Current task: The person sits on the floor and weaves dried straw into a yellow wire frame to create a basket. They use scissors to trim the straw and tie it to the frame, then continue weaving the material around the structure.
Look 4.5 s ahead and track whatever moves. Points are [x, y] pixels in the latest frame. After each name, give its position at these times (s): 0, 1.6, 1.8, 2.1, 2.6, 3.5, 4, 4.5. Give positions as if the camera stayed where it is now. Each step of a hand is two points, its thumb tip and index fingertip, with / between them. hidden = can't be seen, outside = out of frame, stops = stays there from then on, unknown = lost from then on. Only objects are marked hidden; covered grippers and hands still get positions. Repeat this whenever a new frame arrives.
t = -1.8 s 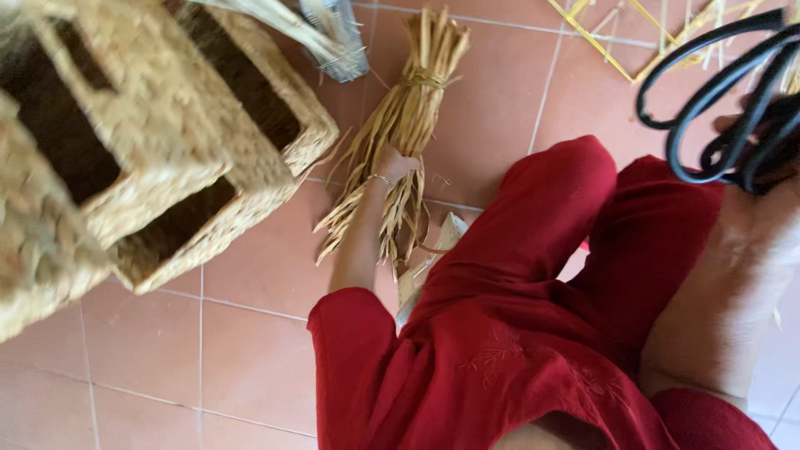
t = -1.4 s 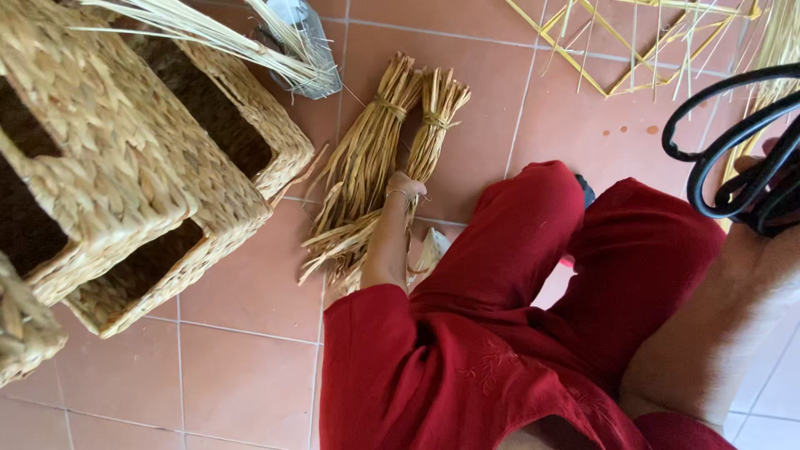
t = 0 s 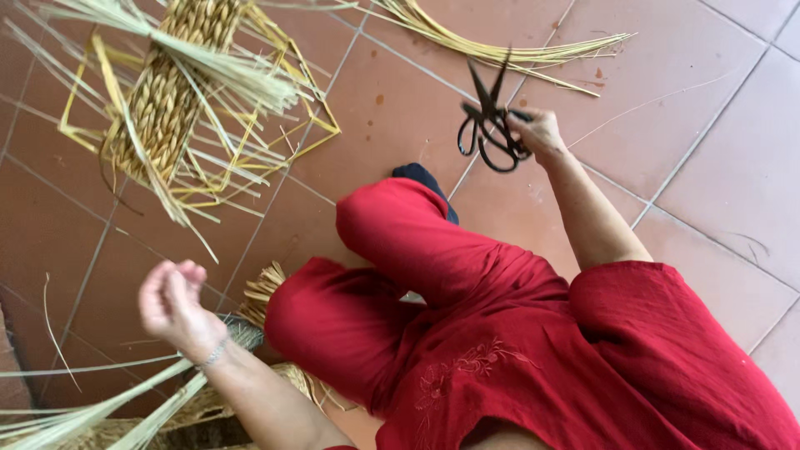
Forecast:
black scissors (two pairs together): [490, 116] [500, 151] stops
partly woven straw panel: [175, 81] [175, 81] [192, 86] [211, 91] [207, 99] outside outside outside
left hand: [175, 267]/[169, 261] [182, 222]/[167, 221] [184, 217]/[180, 218] [174, 211]/[179, 211] [166, 215]/[177, 208] [190, 169]/[192, 157] [203, 182]/[202, 170] [211, 190]/[204, 174]
right hand: [507, 116]/[506, 121] [303, 4]/outside unknown

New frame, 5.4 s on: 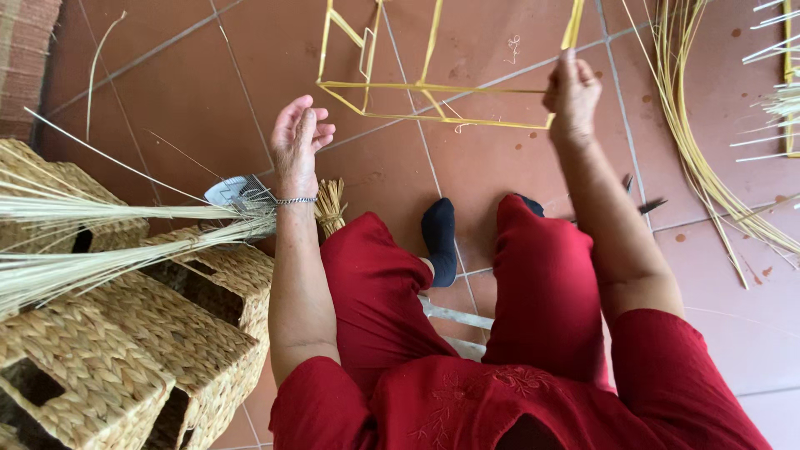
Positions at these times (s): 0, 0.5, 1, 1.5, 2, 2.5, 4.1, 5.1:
yellow wire box frame: [444, 50] [476, 57] [458, 47] [458, 35] [485, 77] [502, 58] [467, 45] [446, 42]
left hand: [309, 110]/[309, 99] [348, 123]/[331, 118] [314, 108]/[322, 112] [333, 119]/[347, 121] [374, 142]/[386, 145] [359, 132]/[375, 133] [291, 125]/[312, 133] [281, 118]/[302, 124]
right hand: [569, 50]/[561, 77] [618, 71]/[613, 97] [609, 55]/[595, 69] [478, 93]/[474, 98] [502, 62]/[499, 68] [507, 28]/[495, 44] unknown

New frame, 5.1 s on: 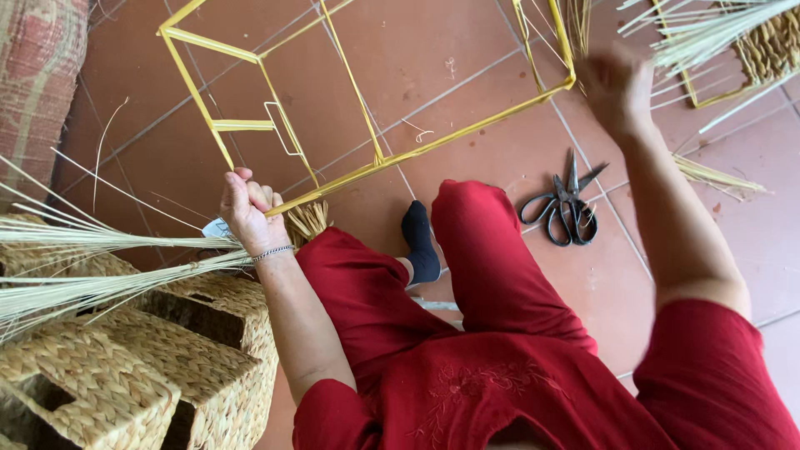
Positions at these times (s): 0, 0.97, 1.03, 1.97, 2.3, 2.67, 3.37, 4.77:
yellow wire box frame: [369, 81] [403, 83] [402, 83] [412, 77] [377, 48] [351, 99] [332, 117] [352, 182]
left hand: [225, 176]/[247, 178] [245, 167]/[264, 168] [244, 168]/[264, 169] [288, 163]/[291, 162] [336, 188]/[332, 189] [320, 109]/[317, 99] [304, 95]/[306, 82] [383, 248]/[367, 247]
right hand: [583, 76]/[586, 75] outside/[559, 16] outside/[552, 22] unknown

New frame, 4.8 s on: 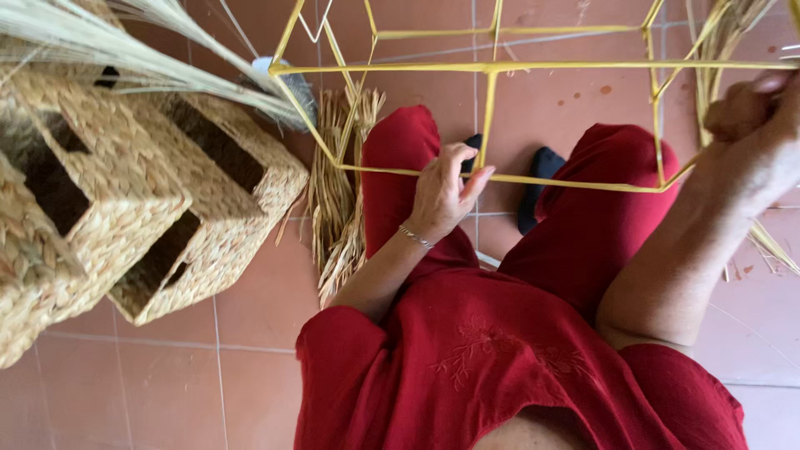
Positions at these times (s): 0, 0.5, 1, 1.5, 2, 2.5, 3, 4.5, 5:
yellow wire box frame: [500, 81] [501, 87] [532, 52] outside [541, 36] [544, 25] [559, 14] [489, 37] [491, 25]
left hand: [492, 166]/[476, 157] [495, 167]/[488, 151] [505, 165]/[495, 127] outside/[429, 18] outside/[371, 22] [433, 25]/[420, 3] outside [450, 84]/[452, 80] [527, 26]/[532, 11]
right hand: outside/[759, 115] [796, 85]/[749, 133] outside/[779, 145] [715, 109]/[663, 124] outside [704, 34]/[676, 35] [647, 56]/[631, 53] [617, 70]/[611, 63] [565, 87]/[575, 65]

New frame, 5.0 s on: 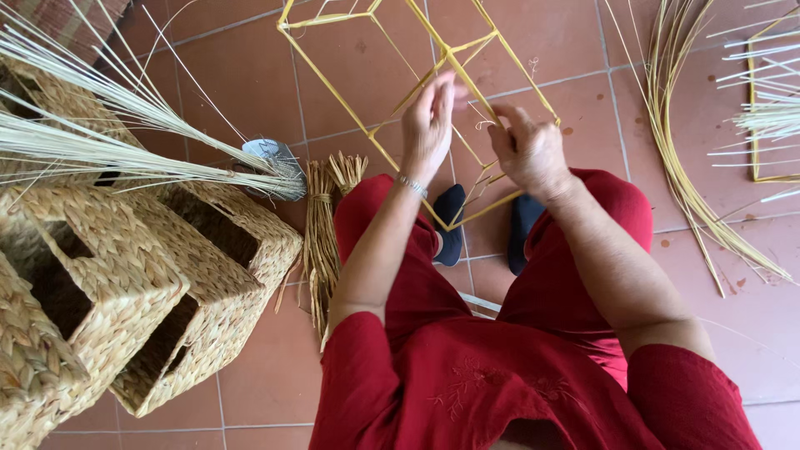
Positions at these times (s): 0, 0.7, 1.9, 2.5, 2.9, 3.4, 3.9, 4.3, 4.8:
yellow wire box frame: [419, 87] [503, 75] [511, 102] [502, 105] [501, 106] [491, 108] [489, 108] [490, 107] [497, 79]
left hand: [448, 84]/[450, 71] [442, 52]/[458, 56] [398, 171]/[397, 171] [360, 50]/[375, 33] [388, 36]/[397, 39] outside/[369, 3] outside [359, 19]/[371, 21] [411, 9]/[413, 1]
right hand: [493, 128]/[496, 109] [611, 48]/[607, 49] [683, 46]/[652, 82] [647, 52]/[622, 91] [634, 54]/[614, 91] [624, 54]/[604, 91] [629, 58]/[610, 100] [629, 60]/[609, 100] [715, 18]/outside

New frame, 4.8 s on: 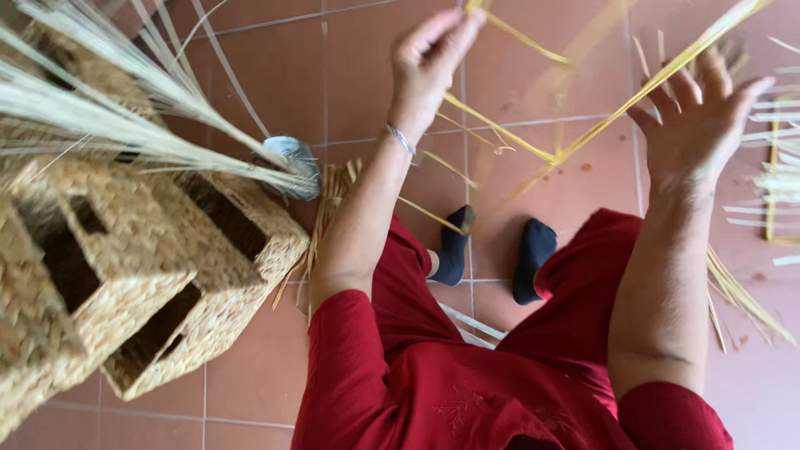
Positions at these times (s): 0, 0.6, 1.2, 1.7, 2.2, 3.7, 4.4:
yellow wire box frame: [538, 106] [564, 112] [543, 111] [527, 103] [570, 98] [510, 103] [473, 113]
left hand: [466, 28]/[468, 21] [510, 124]/[523, 128] [510, 140]/[515, 128] [520, 169]/[527, 168] [470, 116]/[478, 108] [434, 63]/[445, 70] [509, 81]/[504, 75]
right hand: [758, 80]/[703, 53] [707, 93]/[687, 96] [667, 99]/[650, 106] [670, 99]/[647, 109] [664, 102]/[640, 118] [582, 131]/[565, 142] [560, 140]/[546, 149]

